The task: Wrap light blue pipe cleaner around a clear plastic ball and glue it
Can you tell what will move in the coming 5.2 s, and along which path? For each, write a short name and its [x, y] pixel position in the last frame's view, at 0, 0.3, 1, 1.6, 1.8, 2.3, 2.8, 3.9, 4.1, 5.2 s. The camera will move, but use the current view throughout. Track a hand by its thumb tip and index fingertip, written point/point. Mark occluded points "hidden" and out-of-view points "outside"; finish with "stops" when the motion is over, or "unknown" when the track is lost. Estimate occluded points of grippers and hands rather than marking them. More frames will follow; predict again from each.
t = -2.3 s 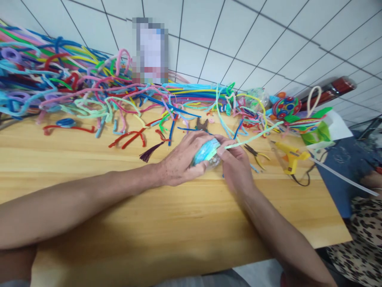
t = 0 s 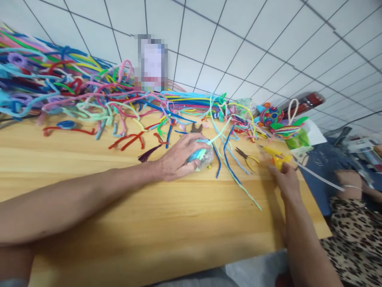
light green pipe cleaner: [218, 136] [218, 131] [222, 130] [226, 129] [216, 129] stops
yellow hot glue gun: [276, 157] [270, 157] [232, 154] [224, 158] [222, 157] [222, 162] [221, 165] [223, 163] [220, 164] [217, 166]
left hand: [198, 163]/[211, 149] [199, 160]/[210, 147] [200, 162]/[210, 141] stops

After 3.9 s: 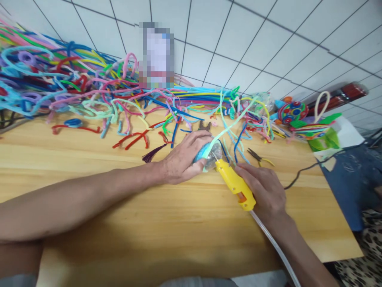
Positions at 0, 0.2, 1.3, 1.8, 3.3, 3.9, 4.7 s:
yellow hot glue gun: [236, 185] [232, 185] [228, 187] [233, 188] [228, 189] [226, 189] [230, 186]

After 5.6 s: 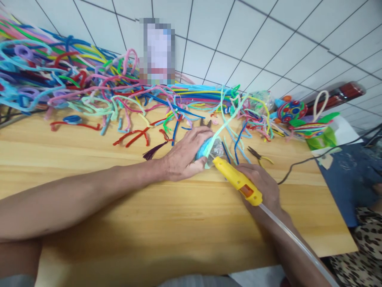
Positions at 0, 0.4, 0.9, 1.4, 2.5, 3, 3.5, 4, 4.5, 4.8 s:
light green pipe cleaner: [226, 124] [238, 120] [230, 124] [229, 125] [227, 124] [232, 122] [232, 124] [235, 125] stops
yellow hot glue gun: [238, 181] [238, 182] [240, 182] [241, 181] [242, 179] [241, 182] [276, 169] [313, 162] [305, 164] [300, 165]
right hand: [238, 178]/[231, 171] [236, 179]/[232, 172] [235, 178]/[231, 173] [236, 179]/[231, 176] [236, 177]/[233, 174] [235, 178]/[232, 178] [254, 168]/[256, 163] [292, 163]/[289, 165] unknown

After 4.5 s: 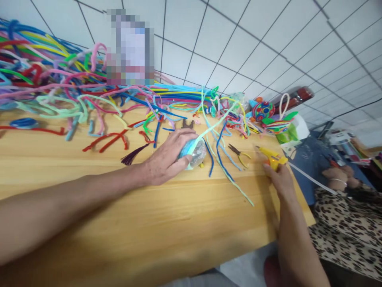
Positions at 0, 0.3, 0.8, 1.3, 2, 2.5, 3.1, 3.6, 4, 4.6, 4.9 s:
light green pipe cleaner: [214, 126] [214, 126] [214, 124] [197, 142] [194, 149] [190, 147] [189, 152] [189, 151] [190, 147] stops

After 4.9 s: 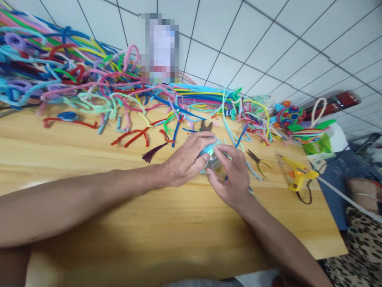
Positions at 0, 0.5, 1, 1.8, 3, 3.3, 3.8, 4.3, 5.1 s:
left hand: [207, 157]/[220, 143] [206, 156]/[220, 144] [204, 139]/[208, 142] [205, 134]/[201, 141] [202, 130]/[204, 126] [211, 151]/[215, 140] [208, 152]/[215, 142] [211, 152]/[214, 142] [208, 156]/[213, 141]
right hand: [208, 166]/[212, 147] [208, 167]/[212, 148] [205, 169]/[211, 150] [203, 169]/[216, 145] [203, 170]/[215, 145] [203, 169]/[218, 143] [204, 178]/[214, 147] [204, 173]/[216, 148] [210, 171]/[217, 150]

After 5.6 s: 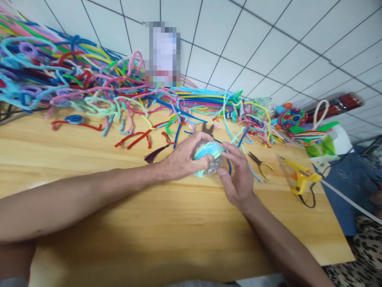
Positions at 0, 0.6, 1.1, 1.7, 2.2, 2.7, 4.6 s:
light green pipe cleaner: [217, 155] [233, 148] [213, 156] [215, 162] [213, 162] [213, 163] [231, 134]
yellow hot glue gun: [303, 176] [303, 176] [303, 176] [303, 176] [303, 176] [303, 176] [305, 164]
left hand: [210, 159]/[213, 145] [210, 157]/[212, 142] [213, 158]/[218, 142] [212, 161]/[222, 147] [214, 162]/[219, 148] [213, 163]/[218, 146] [211, 162]/[218, 142]
right hand: [218, 168]/[220, 153] [218, 168]/[218, 153] [213, 170]/[218, 152] [214, 169]/[220, 157] [211, 173]/[217, 158] [215, 173]/[214, 158] [288, 167]/[285, 170]

